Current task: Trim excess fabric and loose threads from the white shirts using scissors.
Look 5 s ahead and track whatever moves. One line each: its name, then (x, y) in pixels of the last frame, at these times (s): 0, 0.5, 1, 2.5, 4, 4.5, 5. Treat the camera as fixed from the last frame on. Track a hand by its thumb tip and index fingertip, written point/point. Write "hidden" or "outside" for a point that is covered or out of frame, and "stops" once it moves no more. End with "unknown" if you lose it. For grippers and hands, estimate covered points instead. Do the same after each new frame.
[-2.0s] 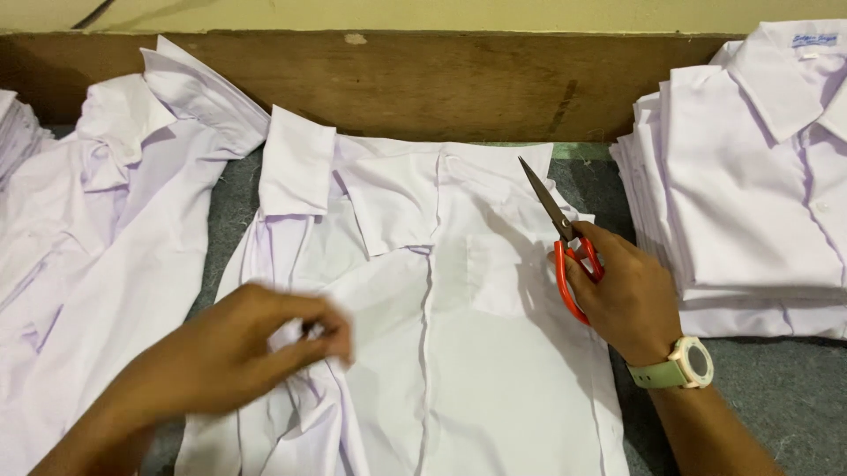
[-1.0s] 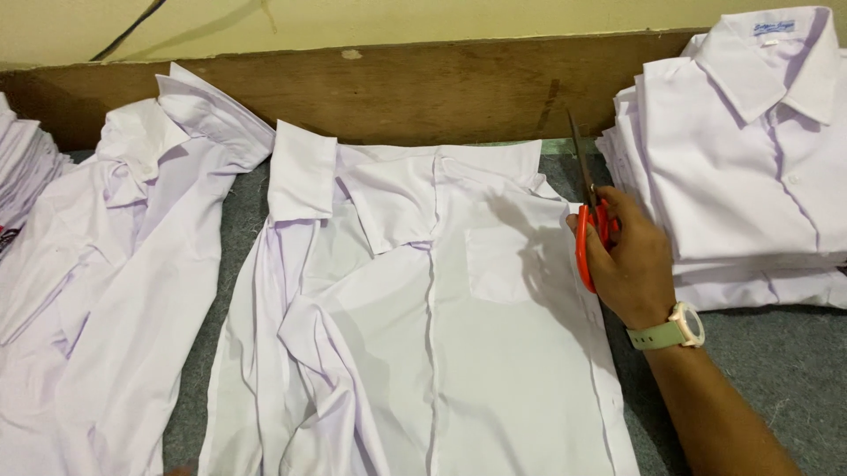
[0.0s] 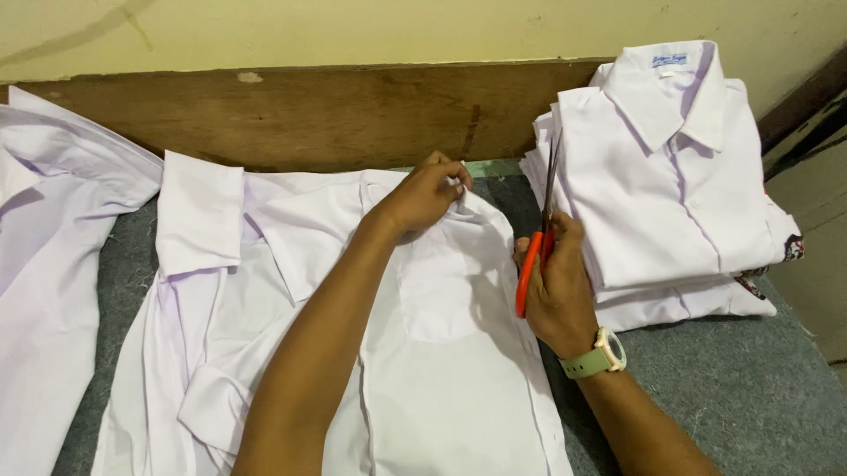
red-handled scissors: (545, 227) (539, 231) (541, 223) (521, 230) (522, 220) (519, 224) (508, 222)
left hand: (459, 194)/(465, 195) (451, 167)/(460, 174) (452, 177)/(456, 174) (479, 213)/(489, 211) (429, 144)/(438, 137) (413, 134)/(423, 132) (439, 123)/(461, 113)
right hand: (531, 244)/(549, 218) (516, 256)/(546, 221) (522, 249)/(548, 215) (520, 261)/(529, 217) (519, 256)/(527, 213) (516, 256)/(526, 211) (508, 254)/(515, 211)

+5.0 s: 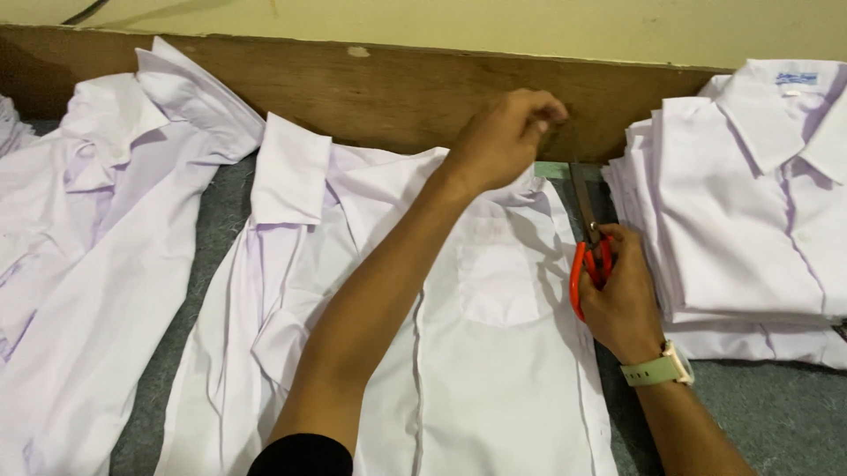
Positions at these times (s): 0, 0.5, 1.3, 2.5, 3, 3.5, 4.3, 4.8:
red-handled scissors: (592, 239) (581, 250) (589, 230) (496, 190) (502, 194) (513, 195) (523, 190) (592, 187)
white short-sleeved shirt: (404, 317) (404, 317) (404, 317) (415, 305) (428, 302) (434, 307) (436, 303) (435, 315)
left hand: (540, 125)/(564, 118) (613, 157)/(653, 163) (354, 169)/(356, 139) (414, 273)/(408, 235) (421, 211)/(424, 206) (434, 189)/(448, 193) (441, 156)/(439, 153) (523, 182)/(579, 159)
right hand: (586, 273)/(601, 229) (577, 271)/(590, 231) (589, 263)/(600, 217) (495, 219)/(504, 179) (499, 224)/(510, 184) (508, 225)/(523, 185) (514, 221)/(532, 184) (538, 196)/(590, 173)

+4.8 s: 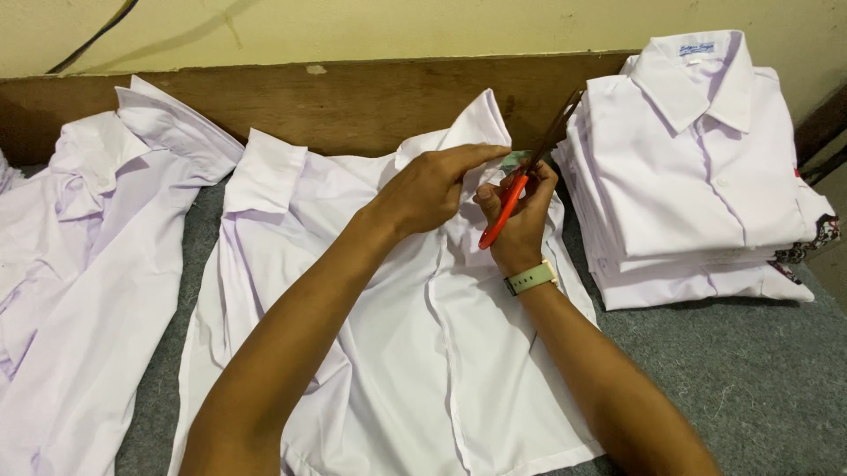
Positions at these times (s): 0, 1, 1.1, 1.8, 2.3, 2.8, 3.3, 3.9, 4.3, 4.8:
red-handled scissors: (527, 172) (542, 164) (539, 163) (526, 166) (517, 173) (508, 174) (513, 170) (480, 318) (504, 311) (508, 325)
white short-sleeved shirt: (397, 301) (390, 288) (389, 289) (380, 288) (383, 281) (381, 276) (380, 273) (375, 297) (376, 291) (379, 290)
left hand: (458, 172)/(501, 146) (356, 190)/(364, 171) (392, 219)/(390, 213) (421, 266)/(429, 259) (435, 263)/(437, 244) (435, 344)/(436, 292) (407, 411)/(421, 316) (406, 414)/(428, 306) (385, 386)/(410, 310) (380, 461)/(413, 355)
right hand: (480, 185)/(524, 160) (503, 183)/(540, 162) (500, 184)/(537, 161) (494, 184)/(526, 159) (493, 185)/(520, 158) (492, 185)/(515, 155) (498, 183)/(520, 152) (487, 345)/(483, 303) (509, 343)/(507, 297) (507, 353)/(508, 311)

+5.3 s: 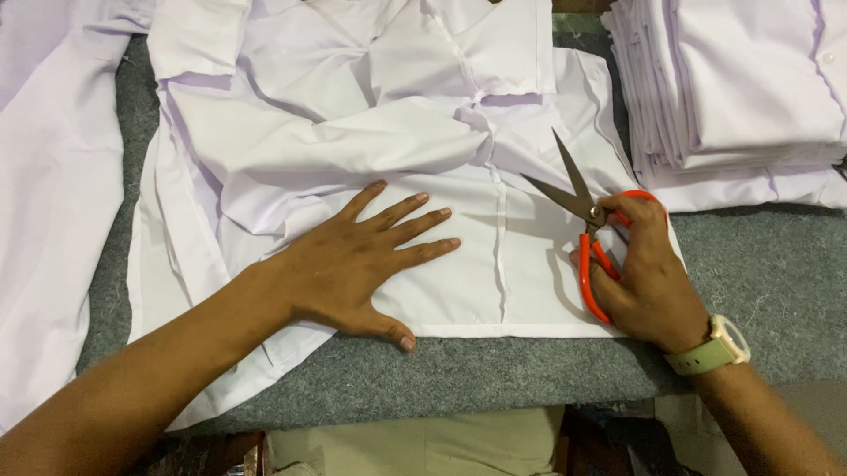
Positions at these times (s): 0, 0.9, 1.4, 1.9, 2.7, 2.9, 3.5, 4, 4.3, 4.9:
red-handled scissors: (596, 217) (581, 340) (569, 336) (571, 332) (549, 323) (548, 321) (543, 321) (541, 320) (535, 327) (602, 301)
left hand: (414, 351)/(461, 242) (461, 302)/(470, 291) (463, 294)/(461, 292) (462, 286)/(468, 289) (474, 295)/(476, 287) (472, 293)/(475, 287) (469, 297)/(475, 291) (473, 296)/(475, 292) (465, 290)/(465, 293) (175, 430)/(163, 466)
right hand: (586, 249)/(604, 199) (613, 381)/(593, 329) (599, 375)/(573, 323) (594, 372)/(574, 322) (572, 358)/(546, 311) (570, 355)/(545, 311) (566, 353)/(537, 309) (562, 351)/(536, 309) (560, 356)/(533, 309) (614, 342)/(602, 278)

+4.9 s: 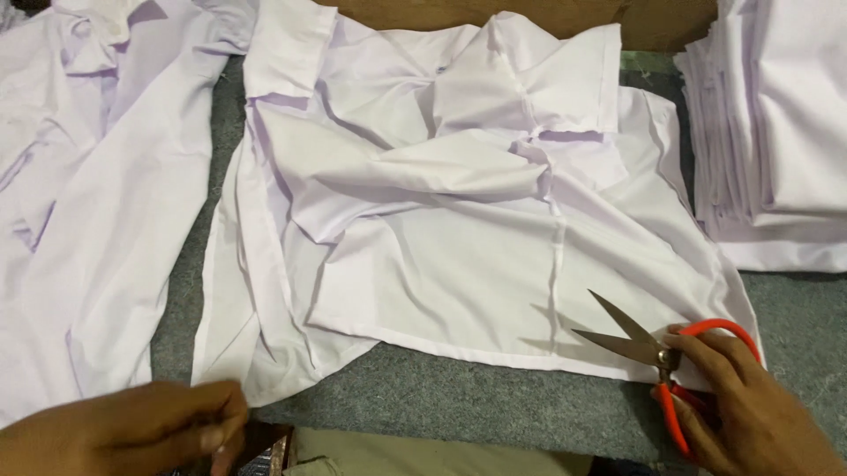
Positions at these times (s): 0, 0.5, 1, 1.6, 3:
red-handled scissors: (666, 358) (726, 329) (662, 289) (571, 241) (509, 293)
left hand: (234, 426)/(219, 458) outside (209, 353)/(204, 352) (267, 197)/(253, 159) (398, 337)/(396, 326)
right hand: (676, 405)/(669, 333) (721, 362)/(735, 311) (653, 331)/(671, 264) (572, 273)/(580, 230) (535, 322)/(500, 285)

